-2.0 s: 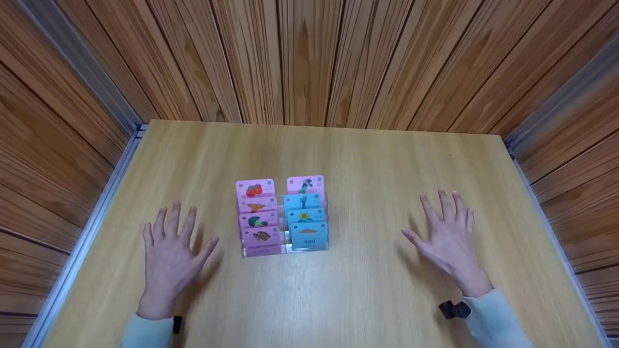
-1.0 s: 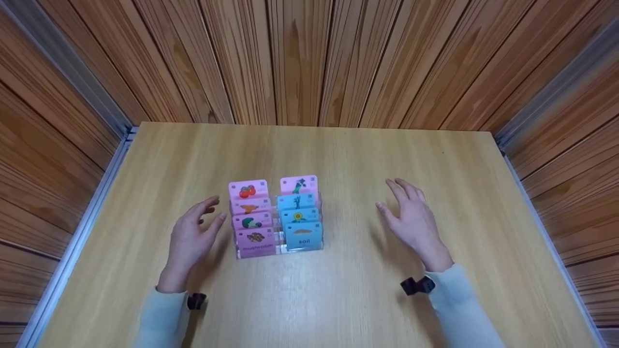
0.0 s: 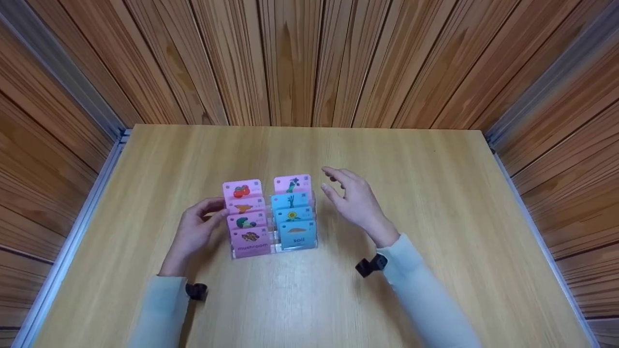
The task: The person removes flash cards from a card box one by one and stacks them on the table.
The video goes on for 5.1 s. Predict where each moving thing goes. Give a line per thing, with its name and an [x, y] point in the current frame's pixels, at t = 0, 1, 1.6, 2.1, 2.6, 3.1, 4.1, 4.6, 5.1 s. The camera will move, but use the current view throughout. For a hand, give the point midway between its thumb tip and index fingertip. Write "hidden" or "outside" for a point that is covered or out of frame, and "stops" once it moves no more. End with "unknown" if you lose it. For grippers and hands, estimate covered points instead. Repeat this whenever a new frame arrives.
pink cucumber flash card: [293, 186] [293, 186] [293, 188] [294, 188] [298, 183] [316, 177] [350, 206] [351, 217] [351, 226]
right hand: [327, 178] [310, 181] [309, 183] [310, 182] [317, 174] [336, 168] [368, 196] [368, 206] [366, 214]

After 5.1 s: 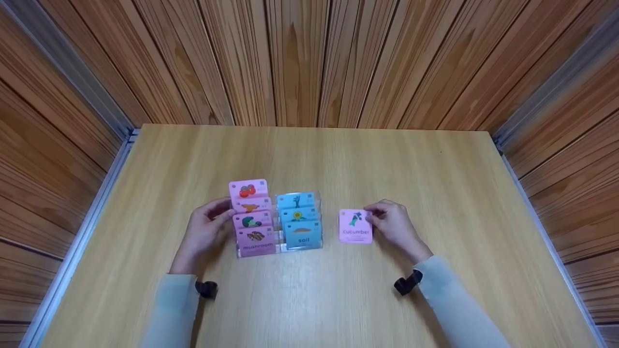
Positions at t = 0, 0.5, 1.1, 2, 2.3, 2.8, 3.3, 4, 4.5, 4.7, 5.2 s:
blue bamboo flash card: [296, 201] [296, 201] [296, 201] [296, 201] [296, 201] [296, 201] [296, 203] [296, 205] [300, 202] [303, 199] [316, 192]
right hand: [371, 214] [370, 217] [370, 217] [354, 200] [338, 194] [316, 194] [315, 198] [313, 202] [318, 196] [322, 193] [337, 184]

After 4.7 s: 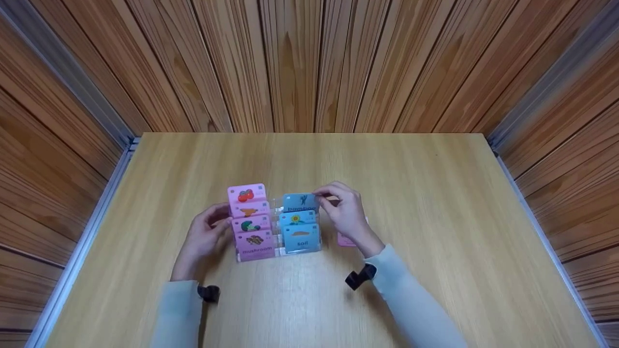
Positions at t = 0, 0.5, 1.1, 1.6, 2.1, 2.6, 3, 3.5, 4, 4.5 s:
blue bamboo flash card: [301, 203] [312, 195] [335, 200] [350, 214] [352, 225] [351, 229] [349, 229] stops
right hand: [319, 196] [334, 187] [357, 191] [370, 201] [370, 211] [369, 216] [368, 217] [367, 218] [367, 219] [367, 214]

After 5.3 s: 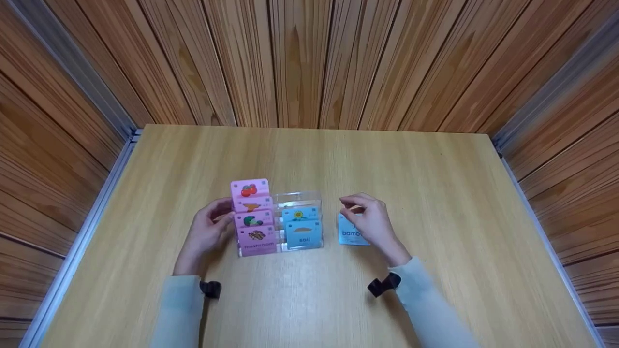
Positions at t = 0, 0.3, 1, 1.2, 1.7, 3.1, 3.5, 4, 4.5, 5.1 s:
blue sunflower flash card: [301, 215] [301, 215] [302, 217] [303, 218] [305, 219] [354, 218] [356, 224] [355, 226] stops
right hand: [344, 205] [329, 209] [320, 215] [320, 216] [322, 217] [368, 207] [373, 211] [370, 213] stops

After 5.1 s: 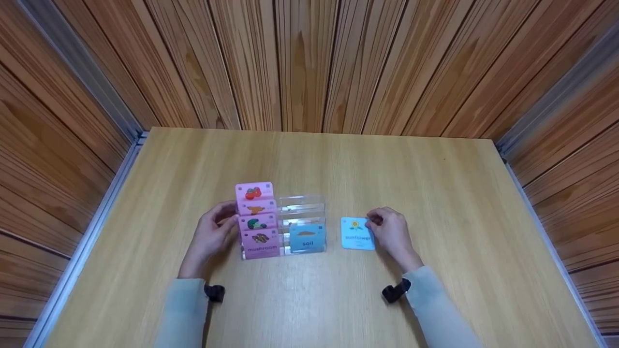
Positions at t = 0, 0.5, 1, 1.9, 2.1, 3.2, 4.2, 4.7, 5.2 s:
blue soil flash card: [308, 238] [308, 238] [308, 238] [307, 238] [308, 239] [310, 235] [350, 219] [360, 227] [358, 232]
right hand: [371, 219] [366, 215] [353, 215] [326, 228] [326, 230] [329, 229] [371, 214] [379, 216] [373, 220]

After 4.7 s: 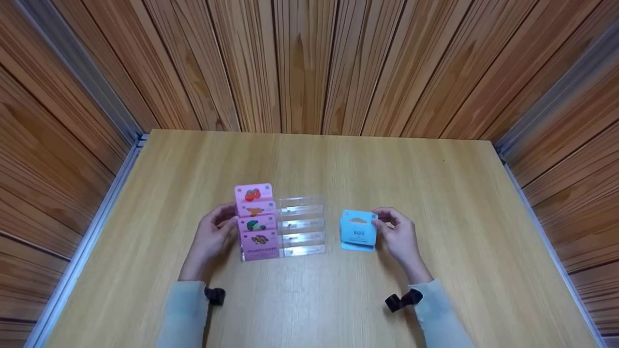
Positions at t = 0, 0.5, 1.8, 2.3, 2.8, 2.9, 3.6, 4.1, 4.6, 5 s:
right hand: [378, 217] [373, 221] [373, 222] [363, 210] [335, 197] [330, 196] [292, 189] [271, 188] [273, 191] [275, 185]

